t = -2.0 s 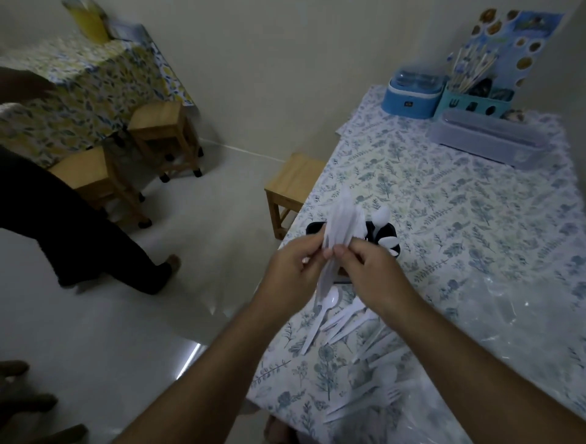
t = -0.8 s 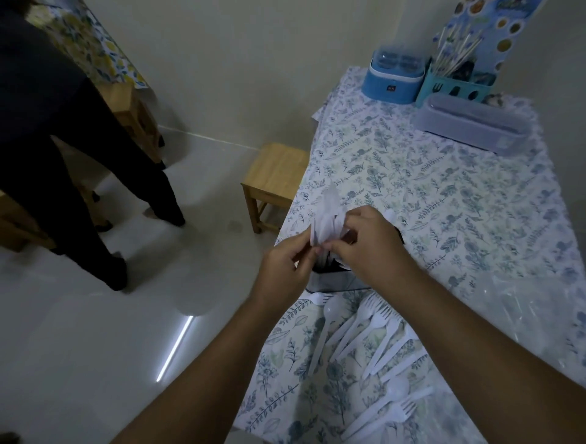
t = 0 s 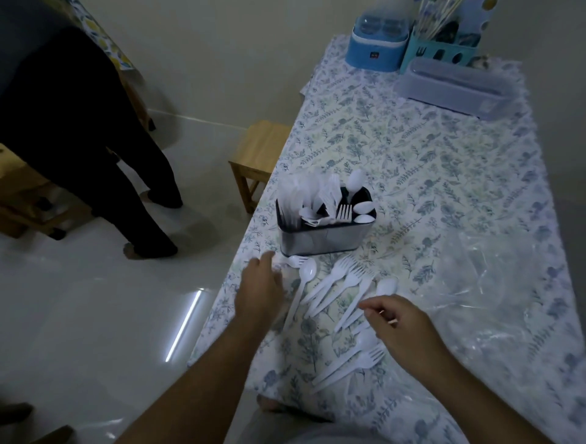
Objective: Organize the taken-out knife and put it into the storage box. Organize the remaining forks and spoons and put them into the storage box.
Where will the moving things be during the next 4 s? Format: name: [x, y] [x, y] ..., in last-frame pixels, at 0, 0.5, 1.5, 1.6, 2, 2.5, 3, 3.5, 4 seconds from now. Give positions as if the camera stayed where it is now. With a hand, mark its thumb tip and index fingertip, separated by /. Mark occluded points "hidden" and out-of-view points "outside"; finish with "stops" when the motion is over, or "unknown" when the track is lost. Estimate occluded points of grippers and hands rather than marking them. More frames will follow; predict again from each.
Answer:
white plastic fork: [286, 261] [332, 325] [422, 335] [408, 330] [389, 333] [389, 342] [401, 345] [413, 351] [418, 348]
white plastic fork: [355, 300] [355, 300] [362, 297] [382, 319] [375, 325] [378, 335] [390, 338] [402, 347] [407, 346]
white plastic fork: [328, 282] [328, 282] [328, 282] [328, 282] [328, 282] [328, 282] [328, 282] [354, 276] [359, 274]
left hand: [278, 272]/[273, 255] [332, 321]/[330, 323] [367, 283]/[373, 290] [385, 305]/[393, 300] [378, 311]/[378, 303] [373, 315]/[379, 311] [389, 318]/[389, 320] [374, 285]/[361, 276] [375, 290]/[366, 283]
right hand: [367, 312]/[359, 309] [359, 318]/[355, 306] [414, 316]/[403, 306] [402, 309]/[385, 306] [384, 321]/[365, 322] [384, 327]/[375, 315] [393, 338]/[393, 310] [405, 342]/[406, 319] [410, 339]/[412, 318]

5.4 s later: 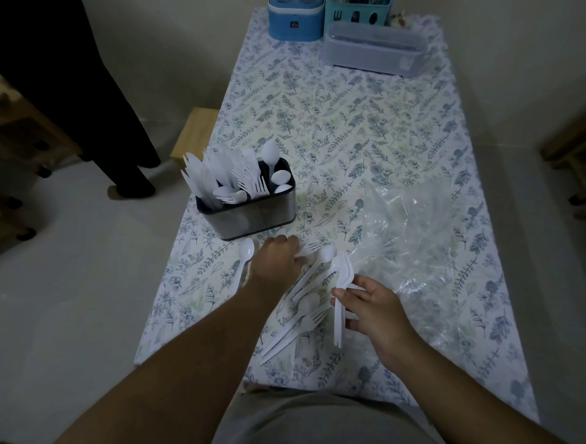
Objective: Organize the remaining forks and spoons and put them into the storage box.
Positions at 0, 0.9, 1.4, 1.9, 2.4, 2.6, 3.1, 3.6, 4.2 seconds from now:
white plastic fork: [340, 302] [332, 298] [331, 301] [356, 309] [346, 313] [342, 311] [382, 318] [392, 319] [345, 304]
white plastic fork: [302, 254] [325, 296] hidden hidden hidden hidden hidden hidden hidden
white plastic fork: [297, 333] [297, 333] [301, 331] [305, 329] [316, 310] [336, 313] hidden hidden hidden
left hand: [304, 255]/[294, 246] [321, 273]/[321, 269] [326, 278]/[325, 282] [303, 339]/[297, 326] [313, 304]/[319, 296] [328, 299]/[340, 302] [353, 322]/[356, 328] [340, 300]/[331, 294] [329, 294]/[330, 278]
right hand: [336, 292]/[337, 277] [331, 290]/[327, 272] [326, 299]/[327, 276] [350, 303]/[357, 278] [339, 307]/[344, 279] [337, 304]/[340, 276] [374, 312]/[380, 283] [384, 310]/[391, 282] [336, 292]/[335, 259]

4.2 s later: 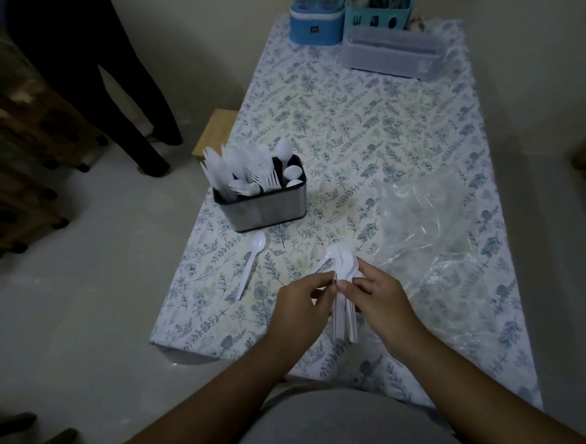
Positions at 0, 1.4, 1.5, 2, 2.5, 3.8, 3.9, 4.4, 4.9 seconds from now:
white plastic fork: [348, 295] [263, 145] [262, 146] [266, 141] [263, 144] hidden hidden hidden hidden
white plastic spoon: [251, 263] [251, 263] [251, 263] [251, 263] [251, 263] [358, 302] [363, 308] [372, 307] [377, 303]
white plastic spoon: [298, 306] [298, 306] [298, 306] [298, 306] [298, 306] [307, 303] [307, 298] [375, 304] [381, 301]
white plastic spoon: [331, 270] [331, 270] [331, 270] [331, 270] [331, 270] [331, 270] [331, 270] [335, 268] [358, 295]
left hand: [333, 285]/[335, 270] [259, 150]/[263, 128] [259, 152]/[261, 131] [263, 141]/[263, 126] [261, 151]/[260, 136] [310, 313]/[301, 304] [307, 308]/[303, 305] [334, 270]/[333, 264] [359, 285]/[367, 286]
right hand: [340, 283]/[341, 252] [271, 147]/[261, 125] [270, 147]/[261, 126] [273, 140]/[264, 126] [275, 148]/[262, 133] [354, 281]/[350, 268] [354, 288]/[352, 272] [370, 281]/[366, 273] [368, 277]/[367, 269]

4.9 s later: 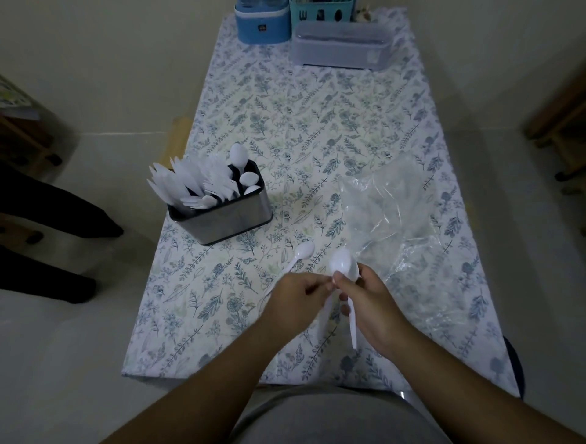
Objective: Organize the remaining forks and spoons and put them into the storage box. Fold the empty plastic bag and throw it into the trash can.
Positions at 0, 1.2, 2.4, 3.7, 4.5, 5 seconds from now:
white plastic spoon: [351, 298] [313, 304] hidden hidden hidden hidden
white plastic spoon: [351, 298] [312, 305] hidden hidden hidden hidden
white plastic spoon: [331, 293] [315, 304] hidden hidden hidden hidden
white plastic spoon: [288, 267] [313, 304] hidden hidden hidden hidden
clear plastic bag: [396, 240] [396, 240] [396, 240] [354, 294] [358, 292] [362, 283]
left hand: [328, 285]/[336, 284] [312, 277]/[318, 276] [289, 216]/[299, 205] [343, 271]/[340, 220] [341, 307]/[343, 239] [316, 246]/[303, 242]
right hand: [337, 275]/[335, 267] [318, 276]/[311, 256] [323, 207]/[315, 196] [373, 291]/[367, 253] [370, 309]/[364, 252] [413, 268]/[430, 251]

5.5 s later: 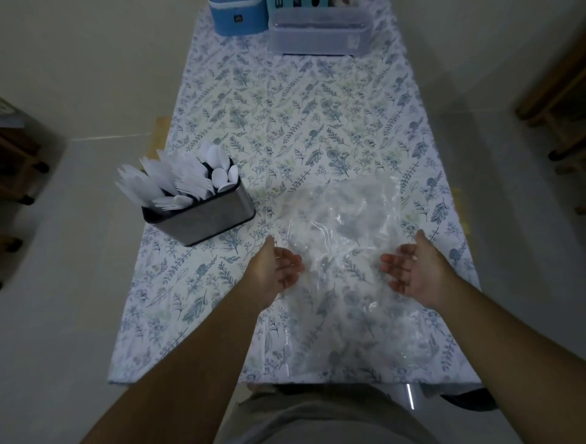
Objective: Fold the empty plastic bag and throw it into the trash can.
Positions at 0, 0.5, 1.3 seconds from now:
clear plastic bag: [346, 275] [358, 293] [349, 328]
left hand: [275, 240]/[292, 258] [277, 233]/[303, 260] [291, 263]/[295, 263]
right hand: [416, 233]/[397, 252] [405, 275]/[403, 262] [394, 302]/[398, 290]

